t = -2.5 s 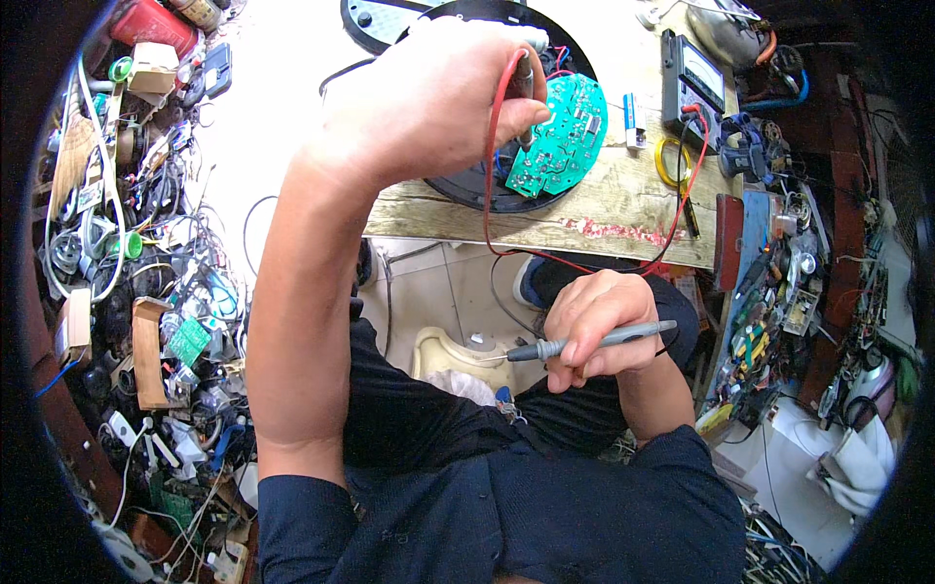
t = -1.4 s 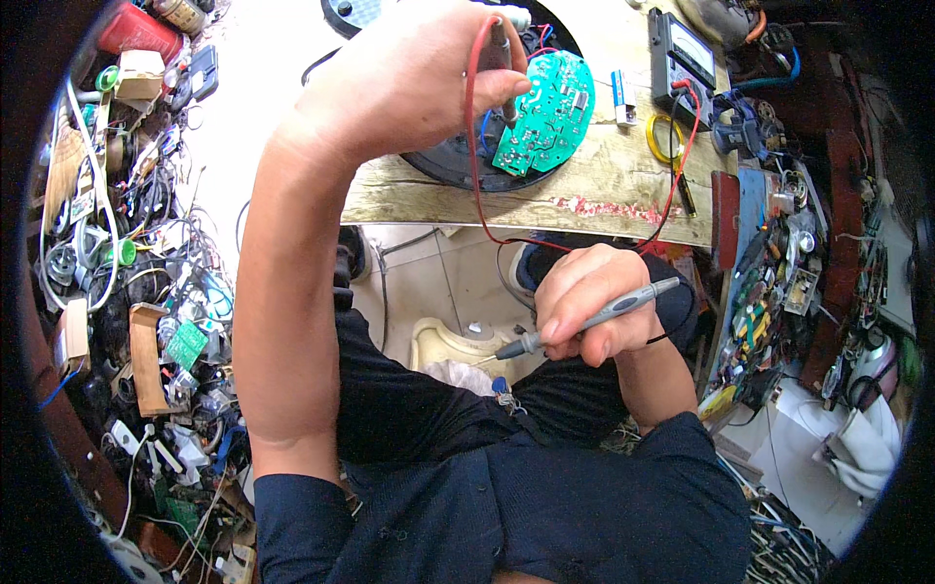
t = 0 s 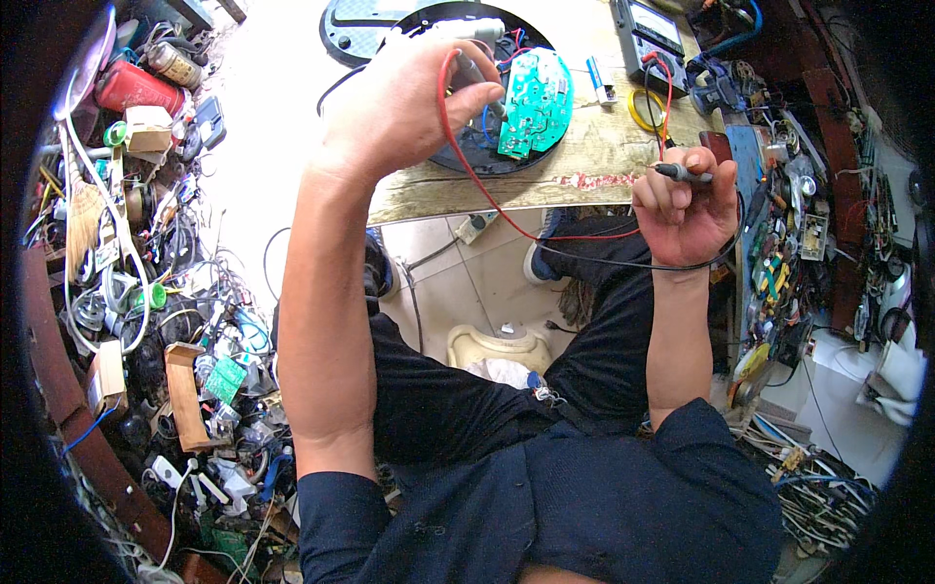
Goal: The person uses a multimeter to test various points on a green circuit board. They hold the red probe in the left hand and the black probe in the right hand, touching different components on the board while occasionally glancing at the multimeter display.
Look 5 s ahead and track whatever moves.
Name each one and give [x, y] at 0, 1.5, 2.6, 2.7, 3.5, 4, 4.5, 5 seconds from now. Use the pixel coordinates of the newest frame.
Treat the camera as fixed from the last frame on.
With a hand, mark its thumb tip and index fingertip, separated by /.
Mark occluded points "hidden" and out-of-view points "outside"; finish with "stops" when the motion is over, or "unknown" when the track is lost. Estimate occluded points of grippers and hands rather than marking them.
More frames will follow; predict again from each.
grey multimeter probe with black lead: [687, 175] [650, 157] [620, 167] [616, 168] [603, 160] [604, 160] [605, 166] [605, 168]
right hand: [736, 167]/[695, 163] [664, 157]/[646, 141] [610, 164]/[601, 150] [605, 165]/[595, 151] [586, 161]/[578, 143] [587, 164]/[580, 147] [586, 168]/[583, 155] [588, 170]/[585, 158]

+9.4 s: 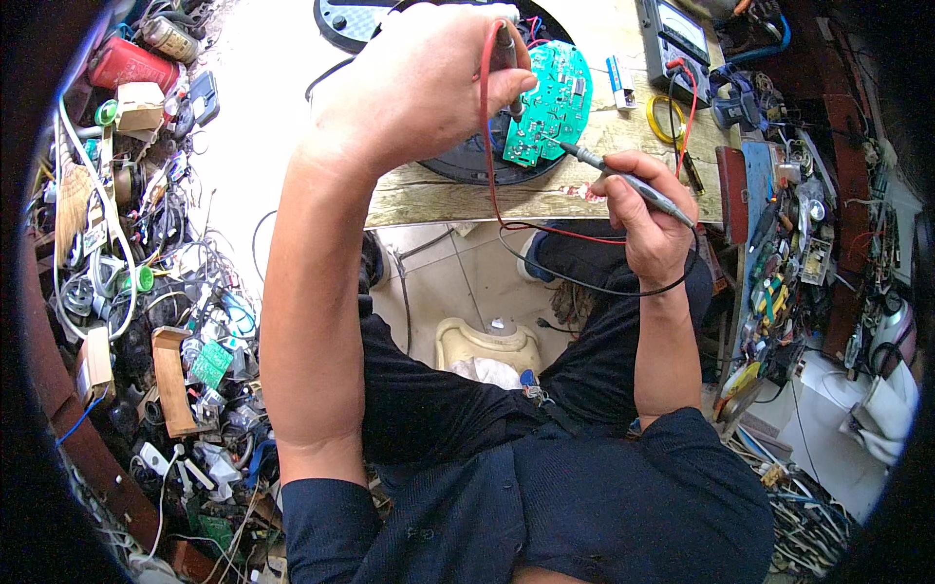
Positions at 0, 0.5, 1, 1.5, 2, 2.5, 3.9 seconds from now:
grey multimeter probe with red lead: [510, 66] [509, 66] [502, 70] [493, 72] [495, 73] [486, 72] [505, 76]
grey multimeter probe with black lead: [624, 177] [624, 184] [627, 184] [625, 193] [625, 194] [634, 201] [650, 171]
left hand: [532, 81]/[512, 70] [532, 82]/[512, 71] [521, 85]/[502, 74] [513, 85]/[500, 77] [512, 90]/[495, 78] [508, 86]/[496, 77] [521, 93]/[504, 73]
right hand: [609, 182]/[607, 159] [607, 185]/[606, 165] [612, 181]/[608, 165] [602, 188]/[602, 173] [602, 191]/[601, 173] [615, 194]/[610, 185] [643, 158]/[628, 142]

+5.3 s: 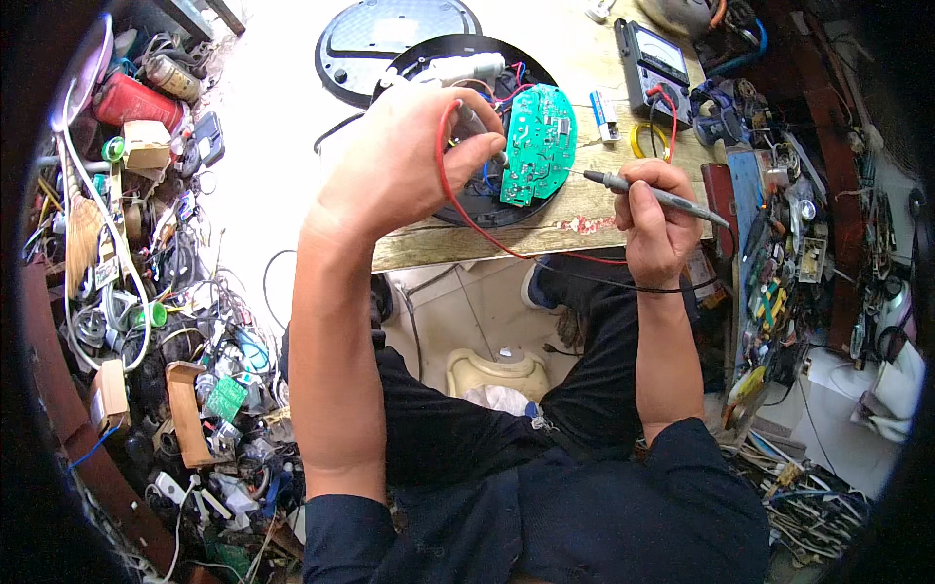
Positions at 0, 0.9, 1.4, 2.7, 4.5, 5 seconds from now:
grey multimeter probe with red lead: [481, 130] [477, 126] [478, 124] [478, 122] [494, 114] [495, 115]
grey multimeter probe with black lead: [654, 194] [653, 199] [652, 199] [652, 209] [634, 209] [632, 209]
left hand: [496, 142]/[490, 130] [491, 137]/[484, 130] [492, 137]/[485, 128] [494, 132]/[485, 125] [511, 126]/[490, 117] [512, 128]/[490, 120]
right hand: [634, 184]/[630, 171] [633, 193]/[632, 182] [630, 194]/[631, 185] [632, 200]/[628, 194] [616, 201]/[612, 196] [612, 204]/[608, 200]

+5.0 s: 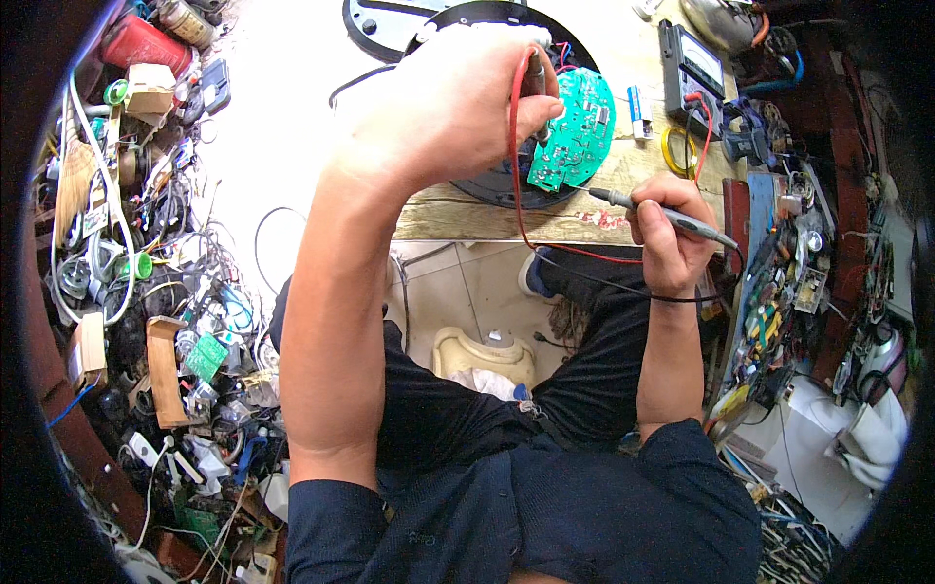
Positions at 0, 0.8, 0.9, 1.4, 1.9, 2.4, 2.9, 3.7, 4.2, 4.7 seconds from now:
grey multimeter probe with black lead: [662, 213] [658, 219] [658, 221] [664, 218] [661, 224] [664, 226] [659, 218] [646, 207] stops

